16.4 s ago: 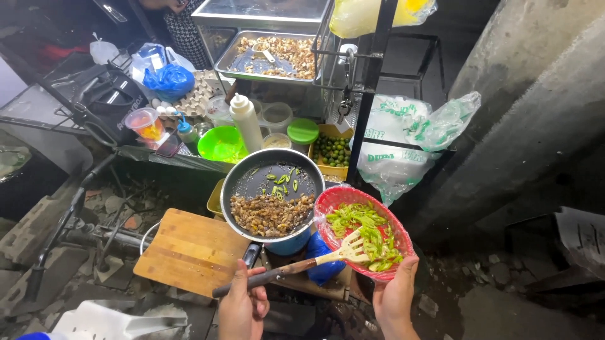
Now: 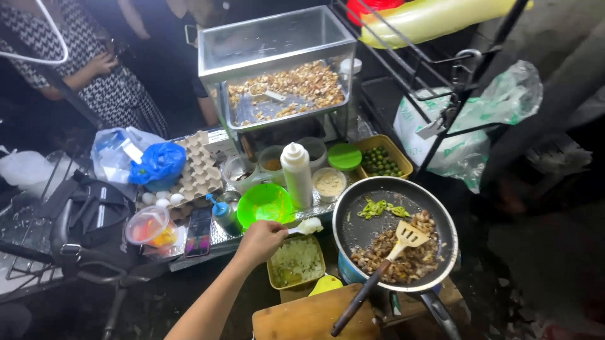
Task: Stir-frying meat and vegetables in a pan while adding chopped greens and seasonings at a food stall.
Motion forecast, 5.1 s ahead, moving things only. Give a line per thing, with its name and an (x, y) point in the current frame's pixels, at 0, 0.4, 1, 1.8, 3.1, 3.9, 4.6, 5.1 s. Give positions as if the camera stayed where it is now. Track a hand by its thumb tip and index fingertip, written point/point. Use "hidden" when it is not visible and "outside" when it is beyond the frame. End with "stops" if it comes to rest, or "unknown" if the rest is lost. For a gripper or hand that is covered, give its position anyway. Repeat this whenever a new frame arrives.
white plastic spoon: (304, 228) (361, 200) (280, 262) (280, 271) (277, 257) (315, 215) (357, 217) (348, 208)
left hand: (288, 233)/(289, 233) (336, 213)/(342, 209) (267, 263)/(270, 267) (265, 275)/(270, 279) (267, 261)/(269, 259) (301, 222)/(300, 225) (341, 226)/(345, 231) (329, 216)/(333, 220)

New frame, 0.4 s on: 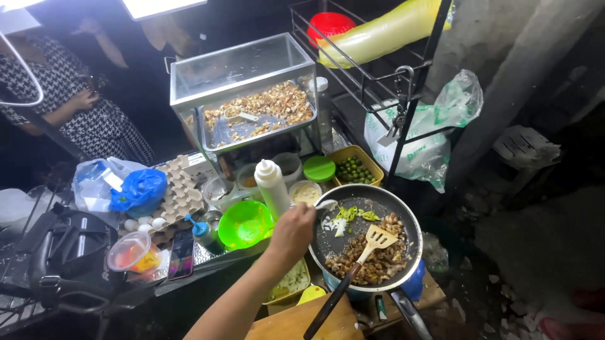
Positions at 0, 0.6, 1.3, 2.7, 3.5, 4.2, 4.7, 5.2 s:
white plastic spoon: (325, 205) (259, 273) (259, 283) (257, 269) (284, 223) (326, 222) (316, 214) (308, 220)
left hand: (302, 220)/(308, 215) (246, 276)/(249, 280) (245, 288)/(250, 292) (247, 274)/(250, 273) (271, 232)/(271, 235) (312, 232)/(316, 237) (298, 224)/(303, 227) (293, 231)/(288, 233)

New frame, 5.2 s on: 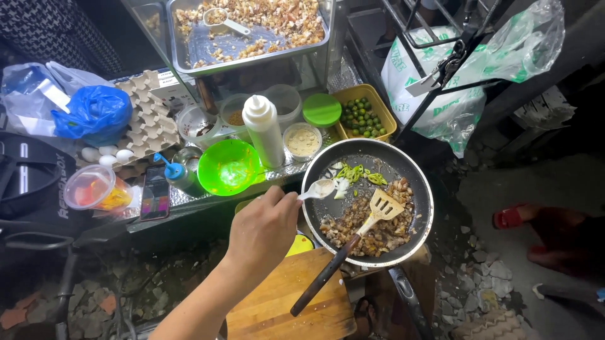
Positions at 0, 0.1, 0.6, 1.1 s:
white plastic spoon: (317, 191) (315, 209) outside outside
left hand: (297, 204)/(289, 204) (292, 225)/(288, 223) outside outside
right hand: (568, 286)/(560, 280) (571, 308)/(564, 302) outside/(373, 327) outside

